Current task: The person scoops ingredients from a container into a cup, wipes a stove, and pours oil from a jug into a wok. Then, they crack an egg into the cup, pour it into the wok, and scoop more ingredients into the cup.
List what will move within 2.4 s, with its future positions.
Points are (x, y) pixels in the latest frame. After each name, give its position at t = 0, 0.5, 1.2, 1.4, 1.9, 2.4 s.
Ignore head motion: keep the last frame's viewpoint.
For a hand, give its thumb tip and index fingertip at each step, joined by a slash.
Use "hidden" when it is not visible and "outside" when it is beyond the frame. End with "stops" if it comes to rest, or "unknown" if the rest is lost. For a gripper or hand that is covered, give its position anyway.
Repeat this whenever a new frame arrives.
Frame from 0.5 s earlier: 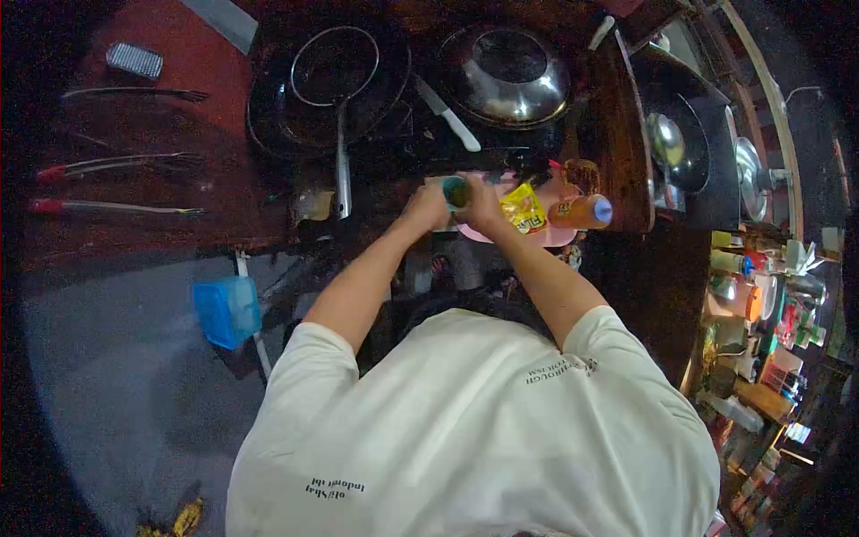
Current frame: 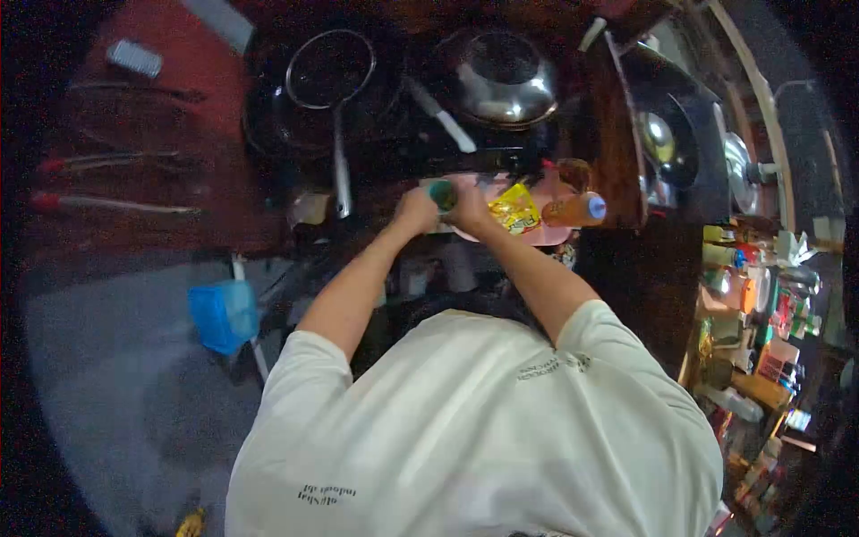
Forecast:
small green cup: (443, 196) (430, 197) (422, 200) (420, 202) (420, 203) (412, 202)
left hand: (429, 209)/(425, 201) (412, 211)/(409, 201) (401, 202)/(399, 201) (400, 207)/(398, 201) (404, 212)/(398, 209) (398, 219)/(397, 214)
right hand: (442, 213)/(444, 181) (432, 208)/(434, 181) (422, 220)/(421, 184) stops

